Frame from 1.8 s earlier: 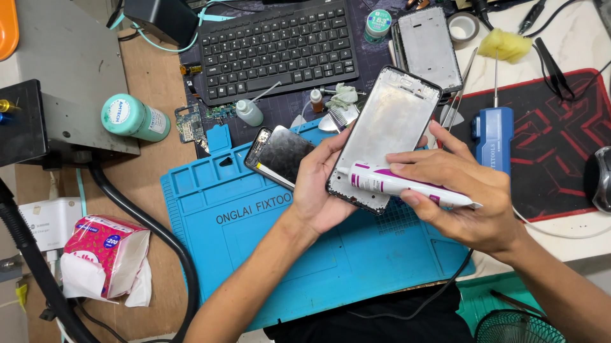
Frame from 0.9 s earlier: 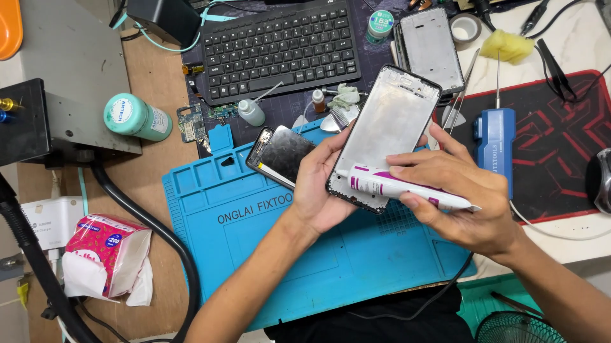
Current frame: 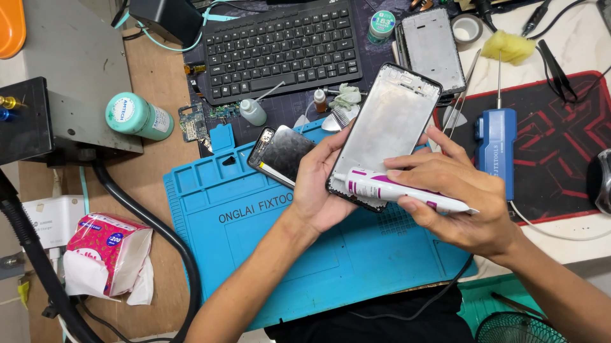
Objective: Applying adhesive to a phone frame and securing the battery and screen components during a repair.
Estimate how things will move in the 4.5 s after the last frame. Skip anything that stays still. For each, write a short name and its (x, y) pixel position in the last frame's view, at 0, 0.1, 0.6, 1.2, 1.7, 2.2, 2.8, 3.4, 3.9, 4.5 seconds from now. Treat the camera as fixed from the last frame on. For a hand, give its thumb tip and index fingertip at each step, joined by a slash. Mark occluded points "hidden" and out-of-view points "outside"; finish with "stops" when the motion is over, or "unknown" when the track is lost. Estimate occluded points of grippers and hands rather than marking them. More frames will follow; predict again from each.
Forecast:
silver phone frame with black rim: (384, 137) (384, 137) (384, 136) (359, 149) (357, 153) (356, 152) (357, 156) stops
white and purple adhesive tube: (405, 193) (406, 193) (405, 192) (460, 105) (409, 139) (480, 67) (414, 143) (418, 136) (418, 139) (414, 144)
left hand: (350, 130)/(379, 124) (349, 131)/(380, 124) (350, 129)/(378, 122) (331, 122)/(388, 123) (332, 125)/(382, 127) (330, 125)/(382, 122) (334, 128)/(380, 123) stops
right hand: (402, 200)/(398, 183) (402, 200)/(398, 183) (402, 198)/(397, 181) (460, 108)/(454, 87) (400, 144)/(409, 123) (512, 60)/(472, 68) (406, 149)/(411, 131) (409, 140)/(414, 124) (408, 140)/(414, 128) (405, 146)/(409, 132)

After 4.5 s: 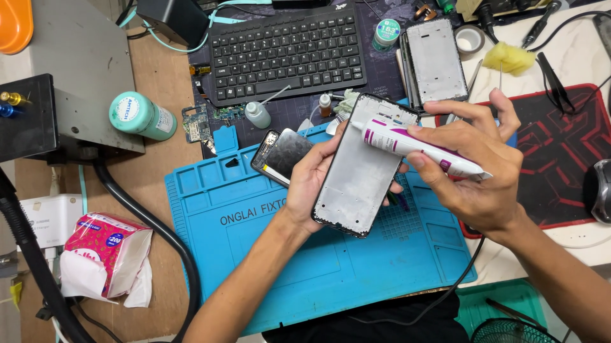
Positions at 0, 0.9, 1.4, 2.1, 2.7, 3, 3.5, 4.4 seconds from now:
silver phone frame with black rim: (365, 165) (364, 166) (363, 165) (362, 164) (361, 161) (354, 159) stops
white and purple adhesive tube: (420, 151) (420, 150) (418, 154) (416, 152) (406, 167) (379, 208) (373, 205) (379, 196)
left hand: (341, 133)/(390, 138) (340, 133)/(392, 138) (340, 135)/(386, 133) (339, 134)/(386, 134) (338, 133)/(382, 130) (333, 127)/(363, 128) (333, 128)/(357, 124) (333, 128)/(359, 124)
right hand: (412, 152)/(416, 139) (412, 151)/(417, 139) (407, 156)/(412, 143) (407, 155)/(411, 141) (396, 169)/(398, 154) (371, 215)/(367, 198) (364, 211)/(363, 196) (371, 200)/(370, 186)

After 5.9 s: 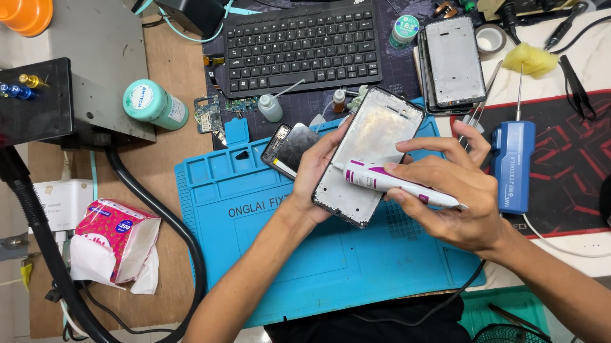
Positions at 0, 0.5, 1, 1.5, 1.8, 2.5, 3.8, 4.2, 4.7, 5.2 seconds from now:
silver phone frame with black rim: (368, 156) (368, 157) (369, 157) (369, 157) (369, 157) (369, 156) (374, 157) (375, 156) (383, 162) (383, 162)
white and purple adhesive tube: (400, 186) (401, 184) (401, 185) (402, 184) (403, 183) (406, 179) (406, 193) (414, 185) (455, 165) (441, 170)
left hand: (345, 124)/(369, 118) (347, 122)/(383, 118) (348, 123)/(375, 120) (350, 123)/(385, 119) (351, 126)/(375, 117) (352, 125)/(380, 116) (350, 127)/(373, 115) (351, 126)/(370, 112) (360, 132)/(398, 118) (359, 134)/(393, 117)
right hand: (391, 190)/(389, 173) (394, 187)/(392, 172) (393, 189)/(391, 172) (394, 189)/(394, 175) (395, 187)/(395, 174) (399, 182)/(397, 167) (398, 196)/(397, 183) (405, 188)/(407, 178) (448, 165)/(454, 151) (431, 173)/(437, 158)

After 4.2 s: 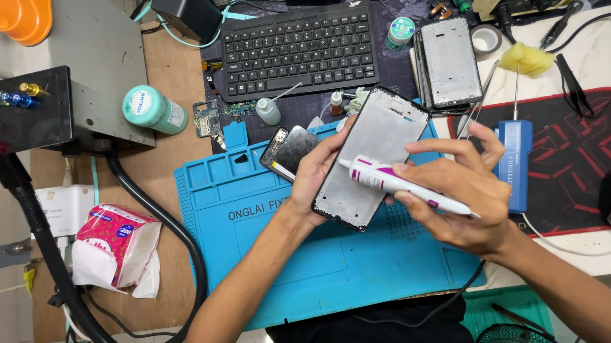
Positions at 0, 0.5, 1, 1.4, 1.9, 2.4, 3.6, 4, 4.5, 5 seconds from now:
white and purple adhesive tube: (409, 187) (449, 166) (435, 171) (430, 175) (429, 174) (427, 174) (416, 183) (419, 178) (415, 182) (413, 185)
left hand: (346, 128)/(366, 114) (355, 135)/(393, 120) (354, 136)/(387, 119) (354, 136)/(391, 119) (353, 135)/(391, 119) (353, 135)/(390, 117) (348, 132)/(371, 114) (350, 131)/(374, 115) (349, 133)/(370, 113) (347, 131)/(368, 116)
right hand: (400, 189)/(402, 180) (442, 165)/(448, 152) (426, 174)/(431, 159) (423, 177)/(424, 161) (421, 177)/(422, 161) (418, 176)/(419, 162) (408, 184)/(408, 172) (410, 180)/(410, 166) (408, 184)/(408, 170) (403, 186)/(403, 172)

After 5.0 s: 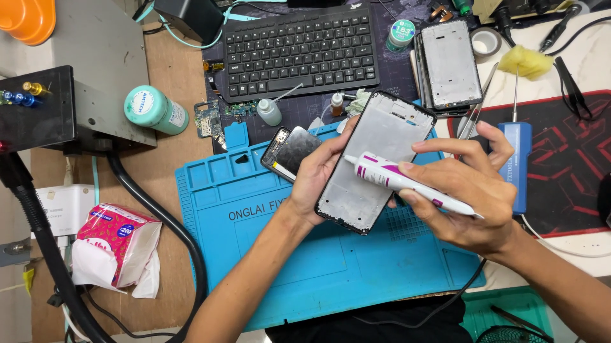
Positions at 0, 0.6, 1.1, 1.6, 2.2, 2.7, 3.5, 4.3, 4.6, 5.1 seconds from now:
silver phone frame with black rim: (375, 162) (375, 162) (373, 161) (372, 161) (372, 161) (370, 159) (354, 156) (358, 171) stops
white and purple adhesive tube: (413, 186) (413, 185) (406, 193) (403, 194) (400, 196) (407, 182) (475, 56) (410, 141) stops
left hand: (348, 132)/(369, 117) (347, 133)/(368, 119) (345, 132)/(366, 117) (345, 132)/(366, 117) (344, 132)/(365, 115) (347, 130)/(366, 108) (321, 114)/(382, 117) (327, 119)/(385, 126) stops
right hand: (404, 186)/(404, 173) (404, 186)/(404, 172) (400, 198)/(397, 180) (396, 197)/(394, 180) (393, 199)/(391, 182) (399, 185)/(396, 170) (495, 53)/(481, 47) (403, 142)/(407, 129) stops

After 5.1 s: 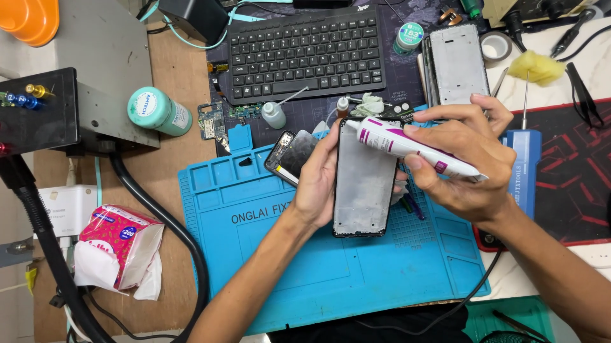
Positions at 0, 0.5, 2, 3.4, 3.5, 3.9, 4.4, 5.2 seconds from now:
silver phone frame with black rim: (366, 177) (366, 177) (365, 178) (365, 178) (365, 178) (366, 179) (357, 171) (414, 148)
white and purple adhesive tube: (415, 150) (415, 150) (413, 156) (413, 161) (413, 162) (419, 150) (501, 69) (536, 79)
left hand: (337, 124)/(392, 130) (338, 125)/(393, 130) (340, 125)/(392, 128) (339, 126)/(389, 126) (339, 126)/(389, 126) (339, 127)/(396, 135) (323, 121)/(376, 122) (345, 142)/(391, 128)
right hand: (409, 152)/(413, 141) (409, 151)/(415, 142) (408, 155)/(407, 144) (406, 162)/(402, 150) (406, 164)/(404, 152) (414, 153)/(415, 138) (521, 77)/(504, 55) (569, 85)/(530, 64)

